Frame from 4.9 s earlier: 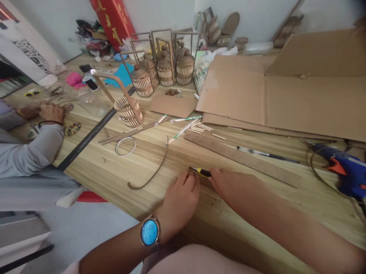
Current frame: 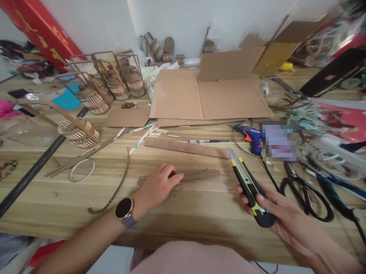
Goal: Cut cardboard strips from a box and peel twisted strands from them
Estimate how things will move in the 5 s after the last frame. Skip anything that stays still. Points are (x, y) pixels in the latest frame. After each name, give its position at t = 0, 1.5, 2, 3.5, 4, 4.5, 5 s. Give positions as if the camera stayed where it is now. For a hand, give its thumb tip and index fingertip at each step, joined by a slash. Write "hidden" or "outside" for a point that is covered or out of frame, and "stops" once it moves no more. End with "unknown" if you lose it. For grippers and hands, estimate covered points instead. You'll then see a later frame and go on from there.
yellow and black utility knife: (250, 189) (247, 189) (243, 186) (236, 189) (235, 189) (232, 183) (233, 188)
cardboard strip: (184, 177) (180, 175) (191, 178) (198, 174) (200, 174) (199, 173) (197, 174)
left hand: (176, 178)/(182, 176) (167, 176)/(177, 175) (192, 187)/(203, 179) (199, 186)/(207, 172) (199, 186)/(208, 172) (197, 195)/(206, 174) (196, 191)/(203, 174)
right hand: (250, 194)/(240, 182) (246, 195)/(235, 178) (245, 192)/(232, 175) (238, 196)/(232, 178) (238, 195)/(232, 178) (233, 189)/(227, 173) (235, 196)/(230, 178)

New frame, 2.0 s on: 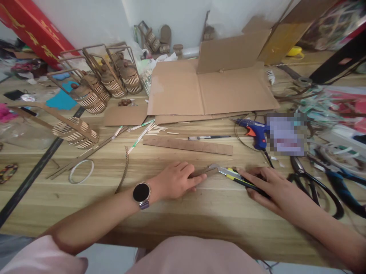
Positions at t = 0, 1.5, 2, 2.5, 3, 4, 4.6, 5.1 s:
yellow and black utility knife: (246, 183) (239, 187) (237, 187) (234, 181) (235, 186) (229, 176) (224, 180) (223, 182)
cardboard strip: (192, 176) (198, 171) (201, 172) (199, 171) (198, 171) (197, 168) (197, 169) (178, 186)
left hand: (193, 185)/(204, 177) (199, 184)/(208, 169) (199, 184)/(209, 169) (198, 193)/(207, 172) (197, 190)/(204, 171) stops
right hand: (248, 189)/(235, 172) (241, 194)/(234, 175) (240, 193)/(234, 175) (235, 187)/(229, 169) (237, 194)/(232, 175) (233, 184)/(228, 168) (226, 188)/(222, 172) (223, 187)/(219, 171)

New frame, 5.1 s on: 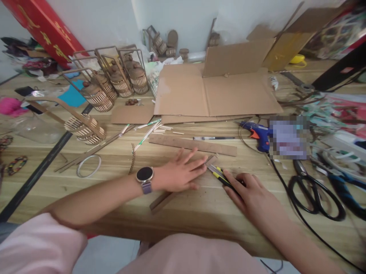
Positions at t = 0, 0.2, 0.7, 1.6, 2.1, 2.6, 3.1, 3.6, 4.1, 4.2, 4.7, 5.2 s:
yellow and black utility knife: (227, 181) (227, 181) (225, 179) (217, 194) (207, 200) (203, 204) (202, 204) (201, 208) (200, 208) (200, 209) (200, 210) (198, 213)
left hand: (199, 189)/(207, 168) (192, 184)/(214, 165) (193, 182)/(214, 163) (192, 183)/(215, 163) (197, 180)/(214, 164) (199, 179)/(215, 165) (172, 201)/(204, 180) (173, 202)/(204, 178) (190, 187)/(204, 179) stops
right hand: (227, 186)/(223, 171) (228, 186)/(224, 171) (228, 188)/(225, 172) (222, 203)/(217, 183) (214, 208)/(207, 191) (211, 212)/(201, 195) (210, 213)/(202, 196) (207, 214)/(199, 198) (208, 216)/(199, 199) (208, 216)/(199, 199) (209, 219)/(200, 202) (207, 221)/(199, 204)

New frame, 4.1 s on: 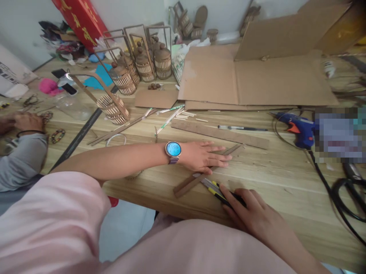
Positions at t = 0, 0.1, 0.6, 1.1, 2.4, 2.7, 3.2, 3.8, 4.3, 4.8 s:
yellow and black utility knife: (221, 195) (221, 196) (221, 197) (219, 200) (217, 193) (225, 181) (225, 186) (224, 188) (222, 189) (220, 200)
cardboard strip: (206, 171) (207, 171) (207, 172) (207, 171) (211, 162) (223, 149) (221, 150) stops
wide cardboard strip: (220, 134) (220, 134) (220, 134) (220, 134) (220, 134) (222, 129) (217, 127) stops
black pen: (242, 128) (242, 128) (242, 128) (242, 128) (242, 128) (242, 120) (241, 118) (236, 116) stops
left hand: (211, 174)/(226, 169) (213, 174)/(227, 168) (212, 174)/(226, 167) (213, 174)/(226, 168) (216, 164)/(233, 158) (197, 179)/(222, 162) (200, 177)/(221, 163) (215, 169)/(220, 161) stops
right hand: (229, 204)/(221, 186) (229, 204)/(220, 186) (231, 207)/(222, 189) (229, 208)/(220, 191) (225, 199)/(215, 183) (231, 187)/(222, 173) (231, 192)/(222, 176) (232, 195)/(223, 178) (231, 199)/(222, 182) (231, 205)/(218, 190)

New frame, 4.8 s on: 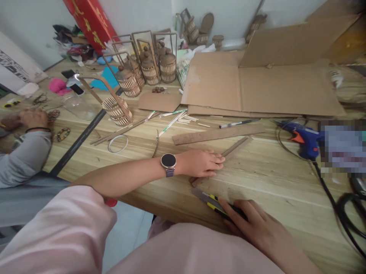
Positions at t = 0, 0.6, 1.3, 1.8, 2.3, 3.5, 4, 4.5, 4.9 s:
yellow and black utility knife: (219, 208) (246, 197) (302, 176) stops
cardboard strip: (223, 158) (222, 160) (252, 142) stops
narrow cardboard strip: hidden hidden (227, 136) (222, 134) (220, 134) (202, 141) (220, 154) (247, 140) (245, 131)
left hand: (215, 175)/(222, 168) (207, 179)/(200, 176) (227, 148)/(224, 157) (227, 143)/(225, 152) (227, 147)/(225, 155) (205, 125)/(209, 131) (217, 157)/(226, 151) (256, 169)/(253, 165) (262, 155)/(249, 154)

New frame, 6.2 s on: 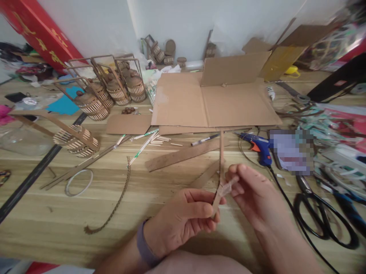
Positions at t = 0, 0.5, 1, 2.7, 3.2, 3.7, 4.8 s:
narrow cardboard strip: (221, 167) (173, 162) (167, 162) (165, 167) (159, 175) (140, 186) (138, 212)
black scissors: (317, 211) (317, 211) (317, 211) hidden hidden (232, 230) (228, 230)
left hand: (218, 209)/(223, 204) (203, 186)/(196, 183) (207, 188)/(196, 189) (210, 193)/(198, 189) (206, 187)/(199, 187) (200, 181)/(195, 179) (200, 186)/(192, 188)
right hand: (239, 163)/(230, 172) (205, 195)/(201, 193) (209, 194)/(204, 193) unknown

